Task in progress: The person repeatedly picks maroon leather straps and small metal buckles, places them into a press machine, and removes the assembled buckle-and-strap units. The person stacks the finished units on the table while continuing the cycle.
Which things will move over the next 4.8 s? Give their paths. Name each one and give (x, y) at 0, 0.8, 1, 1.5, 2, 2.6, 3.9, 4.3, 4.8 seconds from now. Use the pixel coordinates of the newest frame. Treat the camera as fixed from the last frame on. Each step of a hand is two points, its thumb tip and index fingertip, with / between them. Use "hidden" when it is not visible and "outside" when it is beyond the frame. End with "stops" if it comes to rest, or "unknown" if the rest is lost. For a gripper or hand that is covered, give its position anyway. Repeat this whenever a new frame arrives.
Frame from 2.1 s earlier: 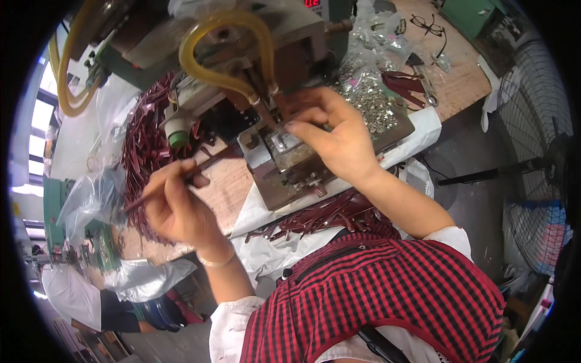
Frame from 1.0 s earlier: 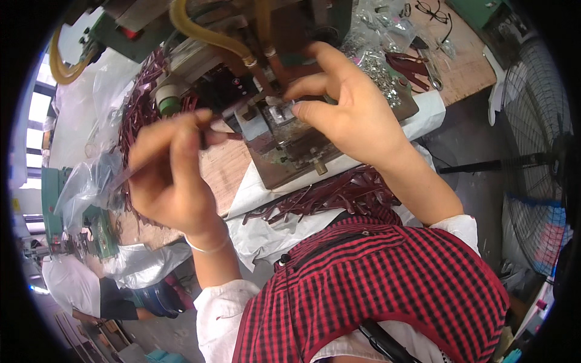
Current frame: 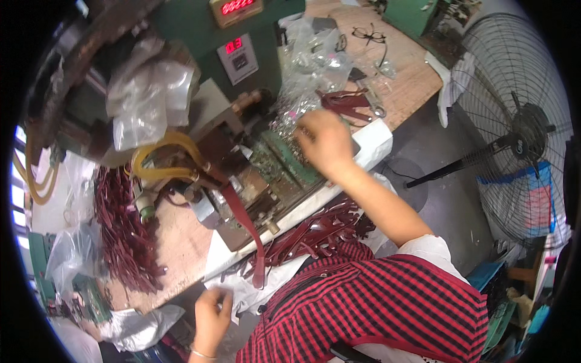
maroon leather strap: (171, 199) (171, 199) (172, 215) (179, 227) (211, 262) (250, 234) (254, 227) (254, 227) hidden
maroon leather strap: hidden hidden hidden hidden hidden hidden (164, 221) (137, 251) (245, 228)
small metal buckle: (299, 132) (290, 147) (236, 163) (223, 191) (227, 183) (226, 188) hidden hidden hidden
small metal buckle: hidden hidden hidden hidden hidden hidden (238, 161) (225, 175) (228, 184)
left hand: (237, 309)/(232, 302) (198, 294)/(199, 295) (178, 202)/(168, 212) (185, 238)/(175, 233) (236, 236)/(230, 233) (259, 212)/(254, 215) (168, 217)/(169, 222) (136, 232)/(139, 224) (263, 218)/(262, 216)
right hand: (302, 133)/(304, 126) (291, 151)/(289, 142) (247, 162)/(242, 145) (231, 184)/(223, 151) (224, 177)/(218, 165) (348, 102)/(346, 98) (254, 167)/(249, 148) (229, 175)/(227, 146) (299, 115)/(299, 90)

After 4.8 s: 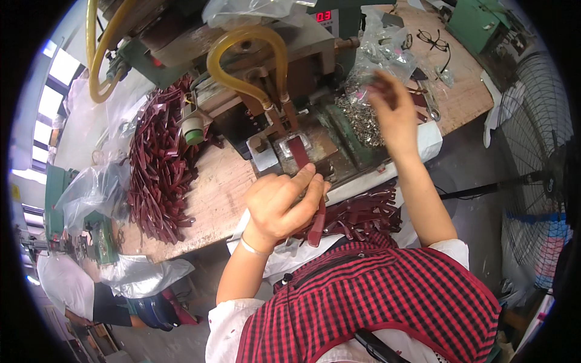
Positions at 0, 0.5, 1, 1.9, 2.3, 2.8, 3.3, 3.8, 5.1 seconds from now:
maroon leather strap: hidden hidden hidden (183, 149) (309, 195) (288, 191) (261, 190) (261, 190) hidden
small metal buckle: hidden hidden hidden (293, 132) (292, 145) hidden hidden hidden hidden
left hand: (320, 184)/(323, 180) (296, 185)/(297, 176) (179, 209)/(172, 201) (182, 146)/(179, 142) (313, 189)/(308, 184) (302, 178)/(301, 176) (182, 177)/(176, 163) (167, 154)/(165, 150) (188, 155)/(189, 145)
right hand: (367, 97)/(370, 73) (412, 129)/(412, 122) (420, 117)/(420, 110) (300, 134)/(301, 108) (323, 133)/(320, 94) (423, 113)/(424, 106) (400, 126)/(400, 122) (412, 132)/(412, 126) (296, 136)/(298, 106)

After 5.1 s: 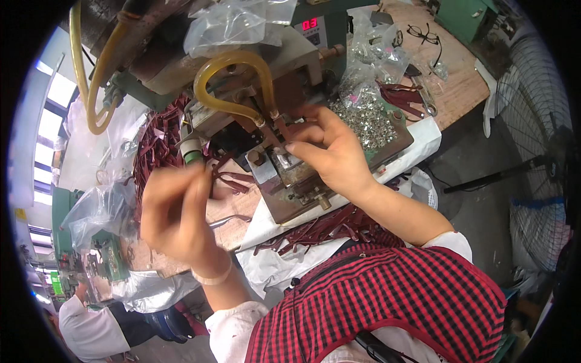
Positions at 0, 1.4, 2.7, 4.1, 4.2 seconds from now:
maroon leather strap: (195, 181) (321, 194) (321, 194) hidden hidden
maroon leather strap: (221, 221) (221, 221) (188, 186) (307, 199) (307, 199)
small metal buckle: hidden hidden hidden (367, 120) (380, 119)
left hand: (188, 173)/(189, 163) (244, 234)/(238, 227) (176, 185)/(181, 177) (230, 228)/(225, 222) (217, 225)/(213, 219)
right hand: (293, 145)/(293, 115) (361, 104)/(362, 101) (296, 140)/(292, 125) (367, 121)/(370, 120) (372, 121)/(375, 119)

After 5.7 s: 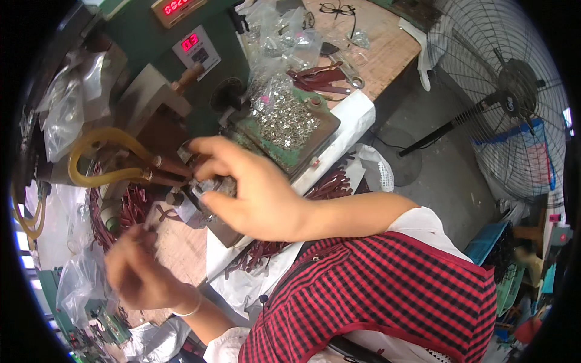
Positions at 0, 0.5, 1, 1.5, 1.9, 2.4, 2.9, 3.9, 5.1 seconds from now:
maroon leather strap: (141, 238) (233, 218) (239, 217) (238, 214) (238, 214) (238, 214) hidden hidden hidden
maroon leather strap: hidden (167, 219) (167, 219) (183, 209) (168, 227) (130, 256) (141, 253) (154, 252) (230, 223)
small metal buckle: (198, 188) (207, 180) hidden hidden hidden hidden hidden hidden hidden
small metal buckle: hidden hidden hidden hidden (294, 123) (209, 171) (210, 176) (205, 182) hidden
left hand: (133, 237)/(136, 231) (245, 202)/(241, 205) (249, 225)/(240, 218) (178, 200)/(171, 208) (174, 225)/(168, 228) (120, 249)/(124, 238) (145, 244)/(144, 233) (165, 228)/(157, 227) outside
right hand: (212, 184)/(205, 140) (291, 116)/(292, 108) (278, 117)/(278, 109) (283, 104)/(283, 98) (305, 125)/(297, 118) (210, 164)/(208, 131) (214, 163)/(210, 142) (224, 186)/(207, 149) (290, 105)/(292, 99)

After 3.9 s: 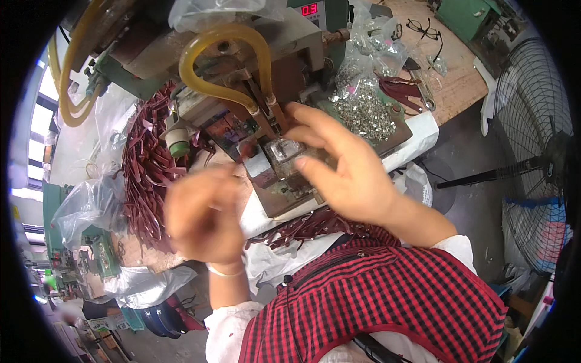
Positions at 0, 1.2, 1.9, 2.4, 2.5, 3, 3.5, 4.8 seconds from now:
maroon leather strap: (218, 201) (307, 195) (307, 195) hidden hidden hidden hidden hidden
maroon leather strap: (210, 156) (210, 156) (209, 174) (180, 182) (244, 201) (313, 192) (319, 184) hidden
small metal buckle: hidden hidden (334, 124) (286, 137) (290, 148) (291, 148) hidden hidden
small metal buckle: hidden hidden hidden hidden hidden hidden (364, 109) (286, 149)
left hand: (236, 180)/(228, 176) outside (206, 178)/(203, 177) (186, 183)/(178, 177) (244, 200)/(236, 195) (324, 186)/(320, 187) (294, 238)/(297, 233) (226, 219)/(222, 210)
right hand: (304, 158)/(296, 117) (367, 106)/(369, 101) (343, 128)/(339, 117) (291, 142)/(290, 110) (304, 146)/(298, 111) (366, 115)/(369, 110) (370, 110)/(367, 101) (296, 150)/(291, 118)

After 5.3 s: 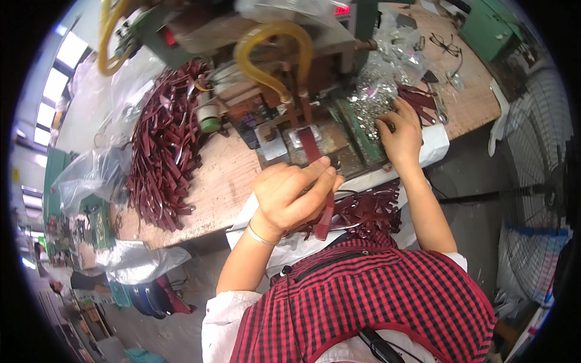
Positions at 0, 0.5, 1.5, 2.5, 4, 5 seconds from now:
maroon leather strap: hidden hidden (194, 153) (328, 176) (330, 176) hidden
maroon leather strap: hidden hidden hidden (212, 162) (223, 163) (321, 179)
small metal buckle: hidden (384, 115) (318, 123) (305, 134) hidden hidden
small metal buckle: hidden hidden hidden (383, 108) (320, 119) (305, 136)
left hand: (335, 178)/(335, 174) (261, 154)/(233, 139) (194, 154)/(189, 156) (323, 174)/(328, 170) (228, 172)/(221, 168) (333, 185)/(331, 181)
right hand: (382, 122)/(384, 117) (387, 118)/(386, 110) (321, 125)/(319, 108) (385, 111)/(388, 107) (325, 120)/(326, 105) (384, 107)/(389, 103)

